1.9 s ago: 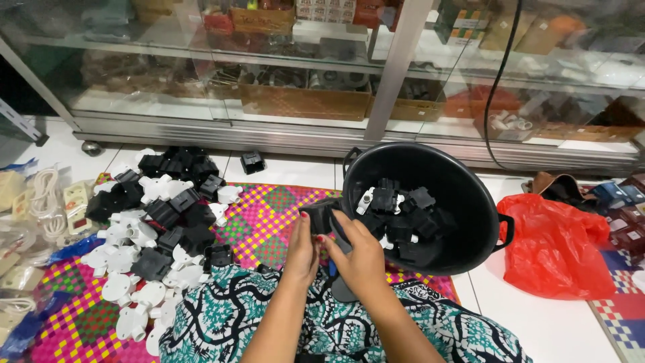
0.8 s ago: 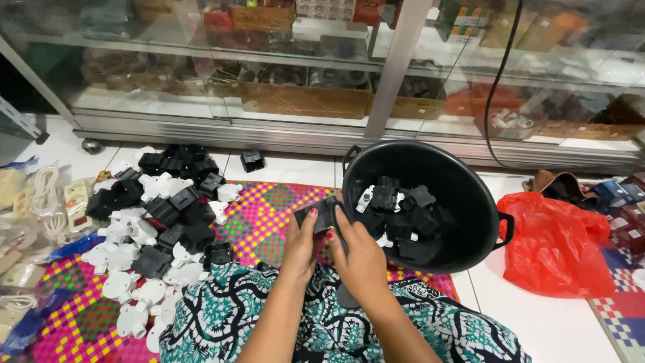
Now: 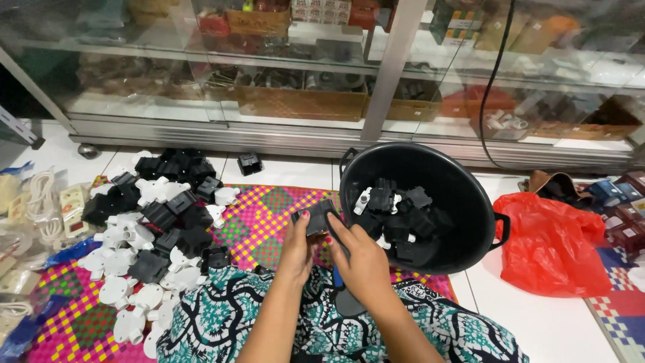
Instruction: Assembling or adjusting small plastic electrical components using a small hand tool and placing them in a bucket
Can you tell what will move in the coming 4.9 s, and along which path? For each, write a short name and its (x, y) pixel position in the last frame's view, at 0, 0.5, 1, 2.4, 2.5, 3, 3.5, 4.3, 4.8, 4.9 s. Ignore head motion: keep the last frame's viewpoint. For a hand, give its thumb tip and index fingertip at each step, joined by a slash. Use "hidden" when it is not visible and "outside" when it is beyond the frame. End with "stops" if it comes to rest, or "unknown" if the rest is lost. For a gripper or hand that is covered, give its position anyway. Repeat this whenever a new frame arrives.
gray and blue cloth pad: (344, 284) (337, 292) (341, 297) (341, 290) (341, 286) (348, 298) (335, 291) (344, 285) stops
left hand: (306, 212)/(309, 207) (300, 210)/(317, 212) (296, 215)/(320, 210) (305, 215)/(321, 213) (309, 217)/(324, 215) (304, 215)/(315, 208) (295, 216)/(307, 215) (295, 214)/(315, 208) (298, 214)/(322, 205) (302, 216)/(322, 203)
right hand: (332, 243)/(329, 216) (335, 239)/(331, 218) (333, 244)/(333, 219) (330, 246)/(328, 214) (327, 242)/(328, 209) (329, 245)/(333, 215) (330, 248)/(328, 220) (334, 247)/(337, 218) (344, 237)/(348, 210) (349, 232)/(352, 206)

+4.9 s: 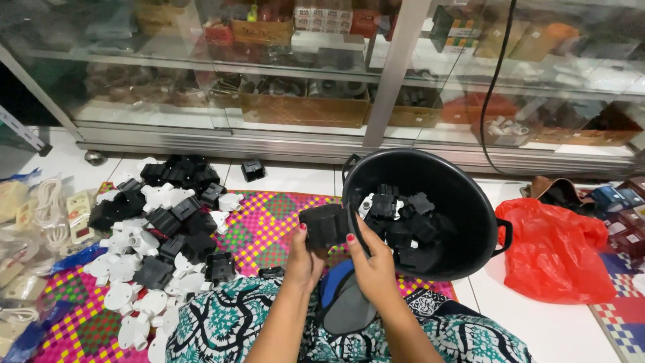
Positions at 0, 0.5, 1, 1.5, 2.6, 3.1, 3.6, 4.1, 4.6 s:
black plastic electrical box: (324, 226) (321, 215) (338, 200) (336, 191) (335, 189) (324, 185) (326, 189) (322, 188) (317, 185)
gray and blue cloth pad: (346, 295) (339, 290) (363, 263) (366, 267) (344, 261) (350, 270) (341, 264) stops
left hand: (303, 223)/(323, 209) (308, 219)/(313, 197) (350, 219)/(325, 182) (350, 212)/(322, 177) (336, 201)/(323, 179) (327, 211)/(305, 176) (320, 216)/(309, 180) (331, 211)/(303, 180) (330, 202)/(284, 171)
right hand: (350, 238)/(353, 212) (347, 233)/(347, 212) (356, 221)/(356, 193) (348, 222)/(350, 193) (327, 211)/(329, 181) (329, 224)/(330, 195) (328, 225)/(328, 195) (331, 228)/(333, 199) (335, 233)/(330, 206)

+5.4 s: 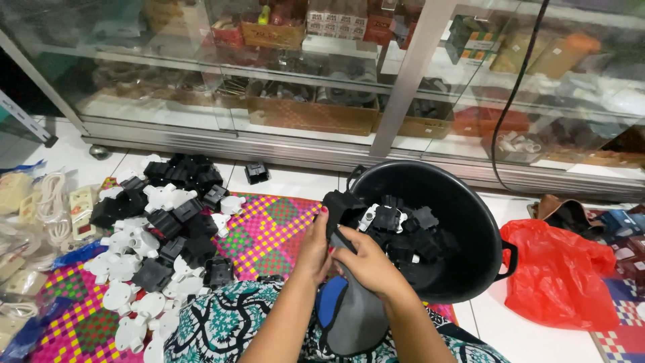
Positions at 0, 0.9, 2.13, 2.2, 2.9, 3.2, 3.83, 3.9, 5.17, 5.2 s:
black plastic electrical box: (342, 213) (337, 205) (340, 210) (338, 208) (331, 205) (339, 207) (336, 209) (333, 210) (323, 216) (323, 216)
gray and blue cloth pad: (351, 306) (341, 302) (345, 294) (344, 293) (346, 295) (348, 292) (335, 278) (332, 281) (346, 290) (347, 290)
left hand: (324, 209)/(345, 214) (318, 200)/(340, 204) (323, 203)/(340, 207) (321, 203)/(335, 206) (319, 189)/(330, 202) (327, 194)/(336, 209) (308, 194)/(325, 194) (305, 194)/(318, 180) (305, 196)/(324, 199) (304, 195)/(324, 199)
right hand: (336, 252)/(329, 253) (339, 260)/(328, 228) (341, 250)/(334, 224) (343, 250)/(336, 223) (337, 256)/(333, 229) (337, 249)/(335, 226) (332, 235)/(333, 230) (325, 241)/(326, 231) (341, 259)/(323, 236) (343, 259)/(323, 236)

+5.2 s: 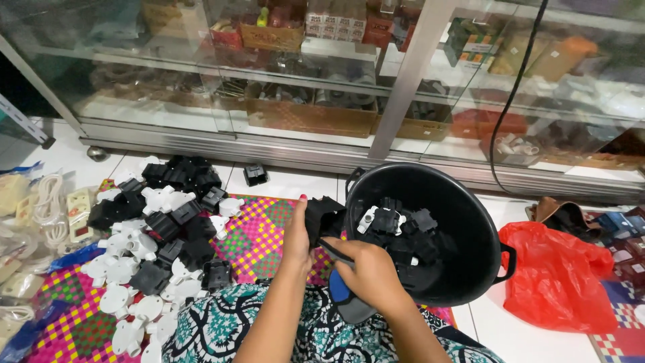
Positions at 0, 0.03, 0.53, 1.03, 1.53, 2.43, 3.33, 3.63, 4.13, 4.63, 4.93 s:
gray and blue cloth pad: (347, 293) (348, 294) (348, 294) (350, 294) (349, 291) (341, 297) (341, 298) (351, 293) (347, 295) (343, 296) (354, 307)
left hand: (305, 199)/(324, 202) (304, 198)/(324, 201) (311, 198)/(328, 206) (306, 196)/(323, 201) (304, 195)/(322, 198) (299, 202)/(321, 189) (308, 196)/(328, 190) (308, 194)/(327, 195) (308, 195)/(326, 198) (309, 198)/(327, 202) (312, 199)/(319, 211)
right hand: (341, 262)/(323, 239) (343, 262)/(323, 239) (339, 255)/(334, 228) (342, 260)/(334, 233) (343, 261)/(335, 236) (333, 259)/(324, 242) (331, 265)/(325, 237) (343, 255)/(338, 228) (337, 257)/(332, 225) (332, 260)/(326, 235) (337, 261)/(329, 237)

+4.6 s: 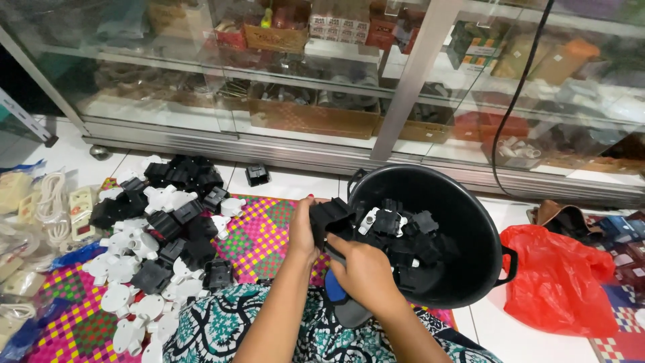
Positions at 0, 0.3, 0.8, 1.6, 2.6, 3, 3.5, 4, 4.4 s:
gray and blue cloth pad: (344, 296) (355, 308) (347, 303) (348, 303) (351, 290) (350, 285) (346, 291) stops
right hand: (334, 261)/(328, 235) (338, 262)/(331, 237) (339, 255)/(333, 228) (345, 256)/(338, 224) (337, 252)/(334, 241) (343, 247)/(346, 245) (330, 256)/(326, 241) (329, 259)/(326, 246) (338, 255)/(329, 244)

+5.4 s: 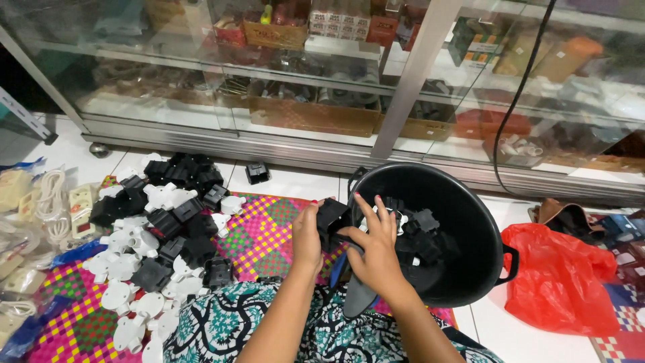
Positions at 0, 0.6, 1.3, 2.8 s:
gray and blue cloth pad: (354, 285) (351, 288) (353, 270) (346, 227)
left hand: (317, 201)/(327, 197) (316, 202)/(325, 202) (333, 217)/(323, 205) (325, 223)/(326, 213)
right hand: (352, 249)/(338, 237) (343, 246)/(340, 237) (359, 234)/(370, 210) (340, 229)/(340, 202)

